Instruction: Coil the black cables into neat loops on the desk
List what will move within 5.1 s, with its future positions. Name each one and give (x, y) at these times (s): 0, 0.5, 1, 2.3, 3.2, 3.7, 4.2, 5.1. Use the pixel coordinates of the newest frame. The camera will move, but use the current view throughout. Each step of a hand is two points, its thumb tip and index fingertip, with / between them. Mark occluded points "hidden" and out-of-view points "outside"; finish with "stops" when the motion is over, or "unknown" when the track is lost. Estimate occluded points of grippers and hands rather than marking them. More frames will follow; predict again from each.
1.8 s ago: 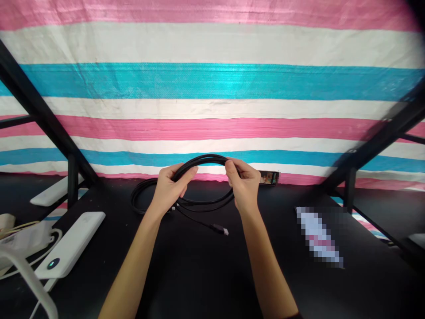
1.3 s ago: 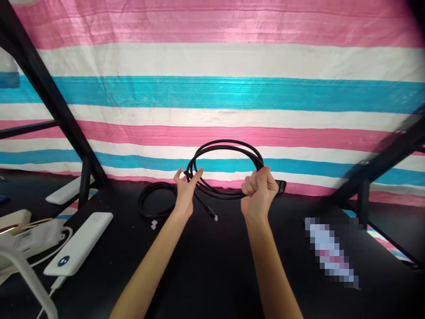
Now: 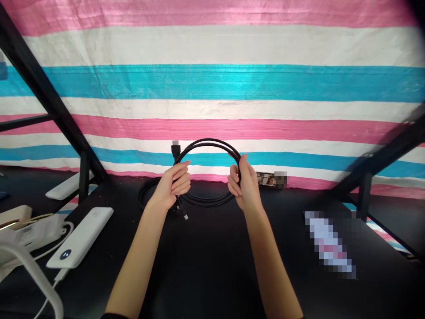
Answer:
black HDMI cable: (208, 172) (210, 170) (205, 182) (208, 181) (200, 163) (194, 162) (204, 162) (213, 193)
left hand: (191, 162)/(173, 178) (193, 160)/(179, 179) (196, 166)/(178, 182) (194, 157)/(180, 181) (161, 150)/(165, 179) (156, 153)/(163, 181) (180, 160)/(180, 188) (215, 201)/(216, 205)
right hand: (244, 154)/(236, 170) (242, 155)/(235, 163) (225, 162)/(223, 159) (232, 161)/(228, 156) (218, 162)/(218, 180) (209, 168)/(207, 179) (222, 163)/(219, 162) (222, 190)/(229, 193)

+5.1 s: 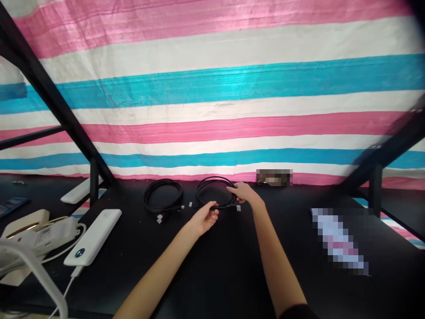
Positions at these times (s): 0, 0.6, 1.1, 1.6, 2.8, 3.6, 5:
black HDMI cable: (164, 195) (163, 196) (164, 194) hidden (162, 186) (176, 168) (199, 180)
left hand: (217, 200)/(218, 204) (177, 188)/(175, 185) (149, 192)/(148, 187) unknown
right hand: (224, 189)/(232, 192) (230, 177)/(231, 173) (204, 212)/(196, 199) (201, 206)/(198, 197) (205, 202)/(203, 196) (202, 169)/(187, 173) (230, 164)/(205, 176)

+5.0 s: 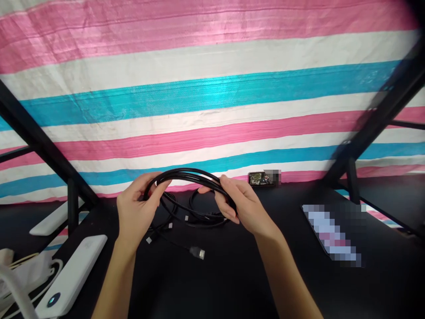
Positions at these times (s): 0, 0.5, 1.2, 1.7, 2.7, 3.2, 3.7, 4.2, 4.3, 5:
black HDMI cable: (189, 197) (183, 202) (171, 185) (174, 187) (160, 190) (178, 185) (165, 189) (156, 185) (156, 185) (178, 173)
left hand: (168, 180)/(165, 175) (147, 180)/(149, 197) (84, 170)/(99, 191) (105, 165)/(110, 188) (43, 167)/(65, 182) (76, 172)/(80, 185) (87, 166)/(97, 178) (83, 166)/(94, 177) (80, 166)/(91, 177) (22, 179)/(35, 189)
right hand: (221, 175)/(196, 190) (218, 173)/(199, 198) (234, 161)/(221, 169) (218, 174)/(204, 166) (232, 164)/(222, 160) (275, 150)/(265, 149) (220, 169)/(207, 174) (182, 211)/(178, 203) (186, 206)/(182, 201) (259, 160)/(253, 164)

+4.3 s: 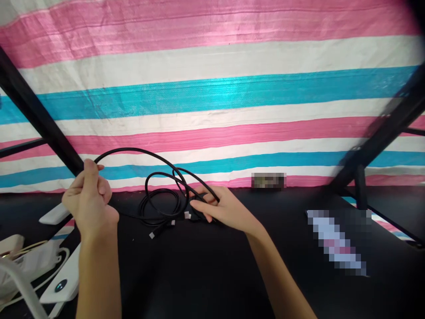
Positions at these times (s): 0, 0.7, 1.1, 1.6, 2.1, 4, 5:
black HDMI cable: (163, 182) (185, 170) (198, 185) (200, 192) (180, 169) (181, 214) (139, 198)
left hand: (93, 159)/(102, 170) (38, 169)/(49, 179) (138, 174)/(134, 191) (182, 184)/(176, 201) (118, 160)/(126, 177) (104, 175)/(105, 179) (70, 163)/(84, 183)
right hand: (192, 203)/(188, 198) (266, 161)/(259, 166) (241, 166)/(236, 172) (220, 177)/(216, 164) (218, 179)/(227, 200) (273, 162)/(274, 150) (187, 235)/(175, 224)

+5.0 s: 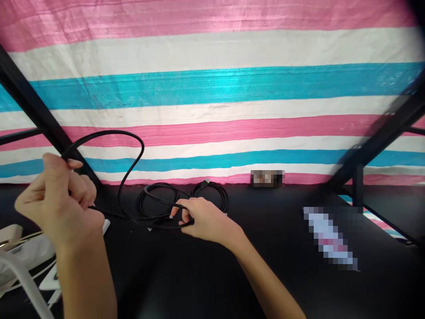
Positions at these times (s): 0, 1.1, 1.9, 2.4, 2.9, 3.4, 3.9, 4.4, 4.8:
black HDMI cable: (136, 191) (202, 200) (206, 190) (204, 189) (205, 198) (206, 203) (206, 174) (224, 157) (198, 171)
left hand: (63, 151)/(79, 174) (194, 190)/(189, 194) (184, 179)/(179, 186) (171, 174)/(160, 201) (178, 175)/(158, 205) (201, 188)/(186, 207) (186, 171)/(172, 165) (194, 171)/(171, 163) (184, 167)/(181, 185)
right hand: (184, 229)/(173, 218) (202, 188)/(202, 177) (224, 174)/(225, 175) (236, 158)/(234, 181) (220, 184)/(224, 189) (211, 185)/(207, 186) (249, 157)/(239, 166) (290, 161)/(267, 171) (226, 158)/(221, 165)

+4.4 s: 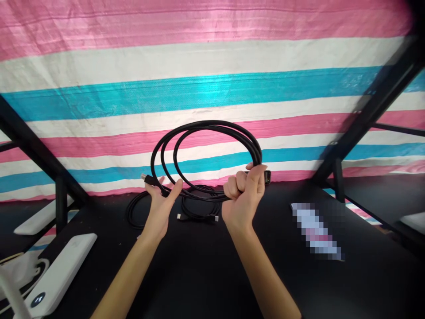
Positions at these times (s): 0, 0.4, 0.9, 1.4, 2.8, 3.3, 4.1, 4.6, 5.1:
black HDMI cable: (206, 161) (182, 177) (190, 200) (187, 204) (181, 204) (186, 211) (170, 190) (190, 180) (183, 183)
left hand: (178, 177)/(157, 170) (167, 173)/(166, 192) (176, 181)/(165, 205) (169, 174)/(162, 201) (161, 173)/(154, 207) (166, 176)/(161, 205) (139, 176)/(129, 206) (179, 190)/(166, 219) (168, 185)/(161, 212)
right hand: (261, 163)/(245, 173) (208, 162)/(206, 169) (198, 172)/(197, 182) (196, 173)/(196, 193) (190, 181)/(181, 173) (195, 178)/(185, 177) (193, 177)/(212, 204) (212, 169)/(225, 190) (202, 176)/(213, 195)

